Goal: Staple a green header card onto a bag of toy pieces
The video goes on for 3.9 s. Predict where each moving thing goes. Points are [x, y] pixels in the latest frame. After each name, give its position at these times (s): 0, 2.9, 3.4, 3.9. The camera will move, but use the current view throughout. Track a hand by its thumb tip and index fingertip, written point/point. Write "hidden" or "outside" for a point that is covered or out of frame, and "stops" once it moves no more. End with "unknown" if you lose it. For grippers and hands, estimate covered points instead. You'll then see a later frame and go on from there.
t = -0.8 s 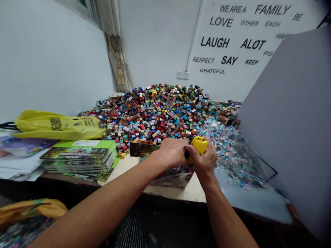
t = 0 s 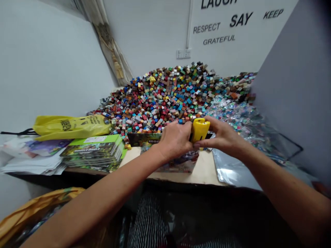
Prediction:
yellow stapler: [200, 131] [223, 110] [284, 42] [284, 42]
bag of toy pieces with header card: [168, 153] [168, 153] [169, 154] [162, 158]
left hand: [197, 144]/[188, 130] [186, 136]/[187, 137] [186, 142]/[187, 139] [169, 145]/[168, 138]
right hand: [192, 144]/[197, 130] [247, 131]/[228, 105] [248, 77]/[243, 73] [206, 108]/[210, 106]

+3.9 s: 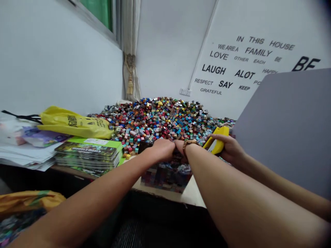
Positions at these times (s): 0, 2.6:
right hand: [211, 135]/[212, 134] [197, 156]/[196, 155]

